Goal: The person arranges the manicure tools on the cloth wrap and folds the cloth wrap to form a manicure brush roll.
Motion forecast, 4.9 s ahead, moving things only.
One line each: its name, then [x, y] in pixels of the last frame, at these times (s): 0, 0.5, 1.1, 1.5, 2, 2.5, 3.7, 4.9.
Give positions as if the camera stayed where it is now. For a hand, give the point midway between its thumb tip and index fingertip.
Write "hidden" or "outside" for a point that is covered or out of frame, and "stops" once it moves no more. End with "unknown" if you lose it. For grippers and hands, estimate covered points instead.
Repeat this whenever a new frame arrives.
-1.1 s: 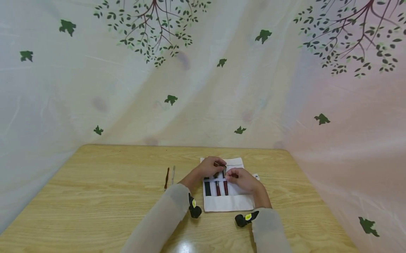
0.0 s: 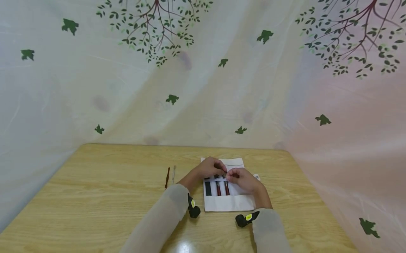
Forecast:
left hand: [226, 172] [226, 172] [226, 172] [226, 171] [226, 172] [226, 172] [226, 169] [190, 158]

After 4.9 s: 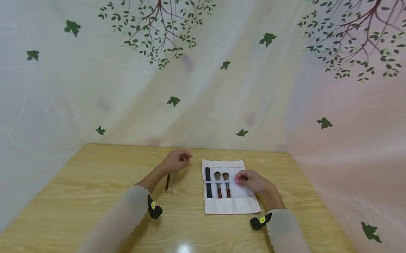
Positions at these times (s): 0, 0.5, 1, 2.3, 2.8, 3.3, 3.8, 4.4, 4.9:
thin clear manicure tool: [173, 181] [174, 180] [179, 179] [182, 180] [184, 176] [186, 173] [194, 171] [211, 161] [224, 162]
left hand: [191, 160] [179, 170] [184, 170] [189, 171] [189, 171] [192, 171] [199, 162] [213, 153] [224, 151]

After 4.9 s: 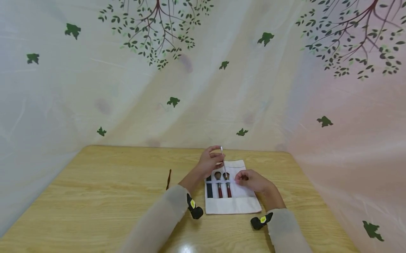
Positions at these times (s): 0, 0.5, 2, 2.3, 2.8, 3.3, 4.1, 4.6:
thin clear manicure tool: [224, 162] [230, 164] [234, 177] [234, 179] [234, 181] [234, 182] [235, 186] [235, 187]
left hand: [224, 151] [230, 154] [234, 165] [234, 165] [235, 168] [235, 169] [235, 173] [224, 160]

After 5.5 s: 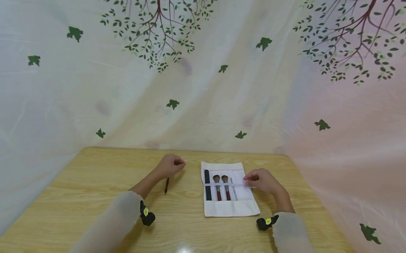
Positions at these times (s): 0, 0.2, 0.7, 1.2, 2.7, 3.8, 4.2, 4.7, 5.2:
thin red nail brush: [167, 183] [167, 183] [167, 183] [167, 183] [209, 168] [236, 167] [236, 170] [236, 174] [236, 175]
left hand: [185, 165] [179, 166] [170, 173] [172, 177] [213, 162] [237, 160] [237, 162] [235, 163] [235, 167]

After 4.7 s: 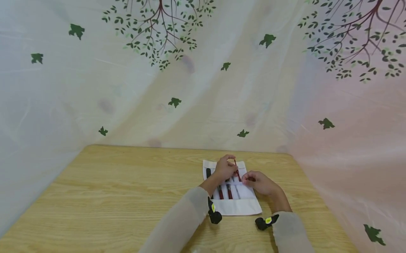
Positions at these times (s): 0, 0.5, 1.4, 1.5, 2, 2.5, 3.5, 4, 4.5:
thin red nail brush: [238, 172] [238, 173] [240, 180] [240, 182] [241, 184] [242, 185] [241, 185] [241, 185] [242, 188]
left hand: [237, 162] [237, 165] [240, 172] [241, 172] [242, 174] [241, 174] [239, 175] stops

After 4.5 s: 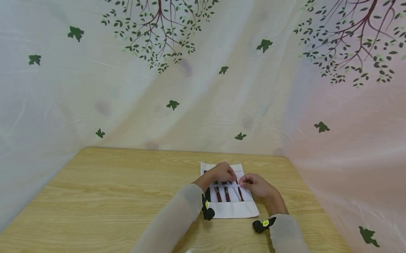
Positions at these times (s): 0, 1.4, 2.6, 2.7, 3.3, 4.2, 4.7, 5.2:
white cloth wrap: [228, 190] [228, 191] [214, 191] [213, 191] [208, 193] [206, 190] stops
red-handled powder brush: [226, 190] [226, 190] [213, 189] [212, 189] [208, 191] [206, 190] stops
thin clear manicure tool: [234, 190] [234, 190] [219, 185] [218, 185] [213, 186] [210, 183] stops
thin red nail brush: [239, 190] [239, 191] [223, 183] [222, 183] [216, 183] [212, 180] [207, 177] [207, 178]
left hand: [236, 180] [213, 173] [196, 183] [195, 184] [190, 193] [193, 198] [195, 208] [193, 208]
right hand: [242, 184] [240, 185] [225, 186] [224, 188] [213, 204] [210, 208] [217, 202] [217, 204]

